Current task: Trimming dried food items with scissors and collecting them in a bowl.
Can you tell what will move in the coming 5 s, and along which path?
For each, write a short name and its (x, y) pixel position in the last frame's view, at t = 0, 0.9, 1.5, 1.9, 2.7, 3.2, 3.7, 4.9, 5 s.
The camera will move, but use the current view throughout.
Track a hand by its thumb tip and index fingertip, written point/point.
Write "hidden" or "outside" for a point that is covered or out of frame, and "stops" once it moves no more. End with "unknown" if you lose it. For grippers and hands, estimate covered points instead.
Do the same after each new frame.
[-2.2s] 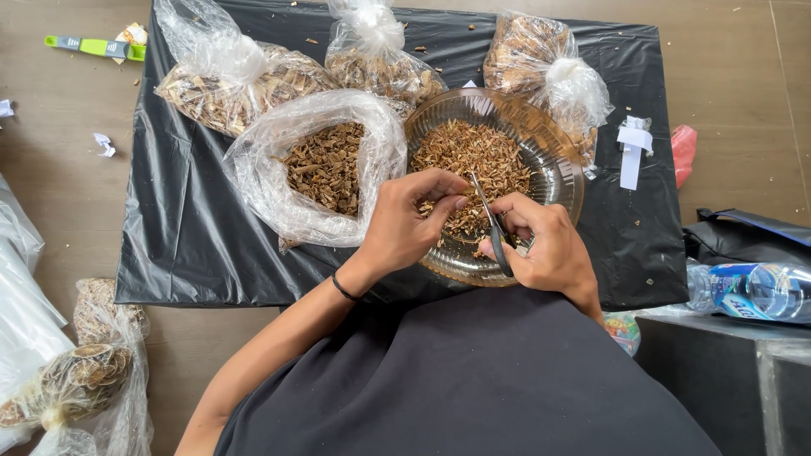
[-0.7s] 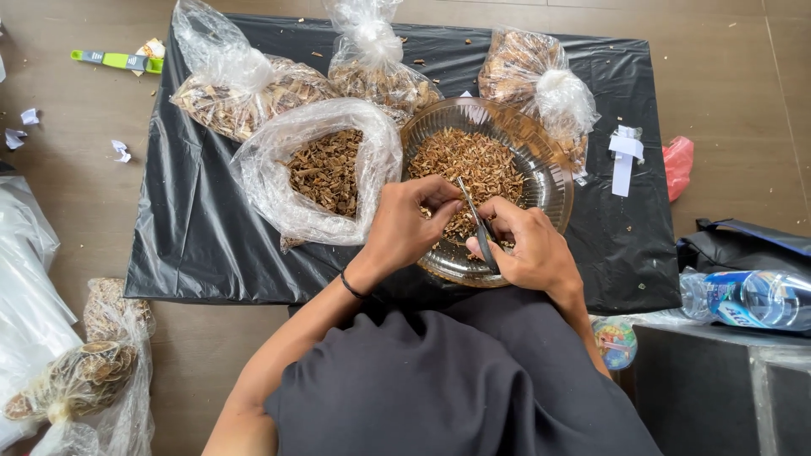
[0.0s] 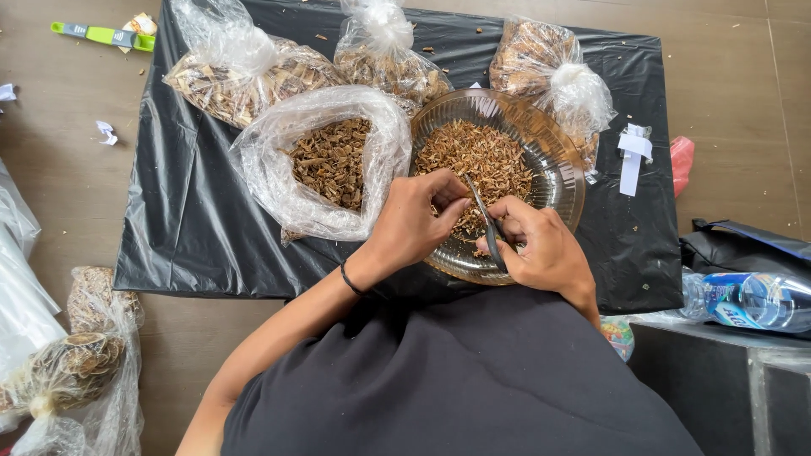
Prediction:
left hand: (464, 200)/(468, 196) (460, 201)/(468, 202) (460, 203)/(462, 208) (461, 203)/(463, 203) (460, 203)/(465, 205) (460, 204)/(464, 210) (459, 204)/(463, 212) stops

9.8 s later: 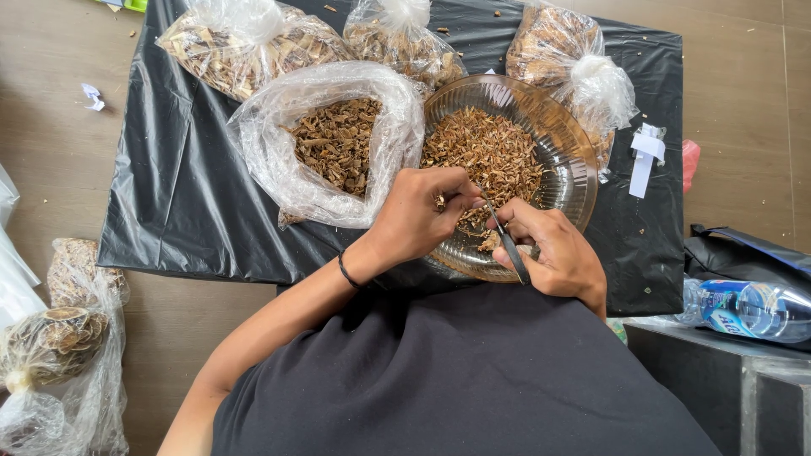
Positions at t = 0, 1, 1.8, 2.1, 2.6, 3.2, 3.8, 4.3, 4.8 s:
left hand: (471, 194)/(475, 202) (474, 191)/(474, 207) (472, 192)/(476, 208) (473, 190)/(474, 209) (477, 191)/(477, 210) (492, 189)/(487, 211) (493, 190)/(492, 211) stops

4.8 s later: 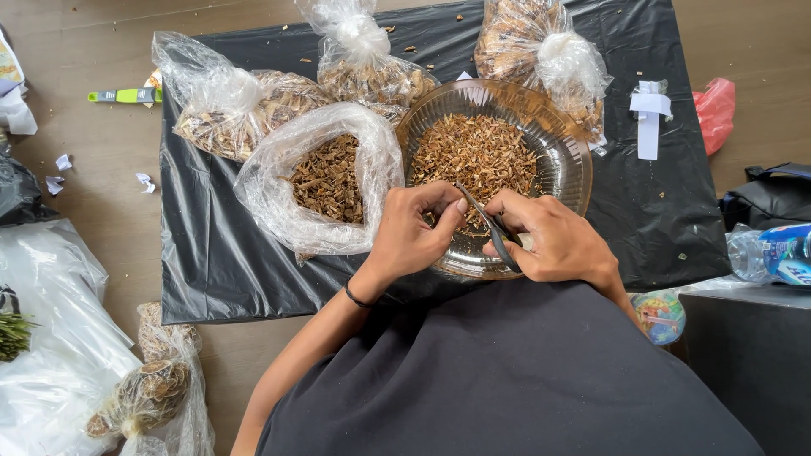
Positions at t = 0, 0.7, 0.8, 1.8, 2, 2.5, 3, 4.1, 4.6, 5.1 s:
black-handled scissors: (489, 223) (491, 226) (490, 226) (489, 218) (493, 208) (512, 190) (505, 197) (510, 214) (500, 207) (498, 204)
small bunch of dried brown pieces: hidden hidden hidden hidden hidden hidden hidden (453, 190) (471, 188) (470, 187)
left hand: (462, 196)/(470, 213) (462, 194)/(470, 211) (462, 194)/(470, 212) (456, 196)/(463, 211) (456, 202)/(462, 213) (376, 162)/(384, 161) (320, 157)/(328, 162) (448, 193)/(460, 195) (472, 192)/(477, 191) (467, 189)/(473, 185)
right hand: (487, 248)/(488, 225) (484, 250)/(487, 227) (484, 250)/(486, 227) (487, 244)/(482, 222) (485, 232)/(486, 207) (494, 215)/(502, 185) (494, 222)/(501, 191) (493, 242)/(497, 211) (489, 233)/(502, 204) (495, 231)/(500, 203)

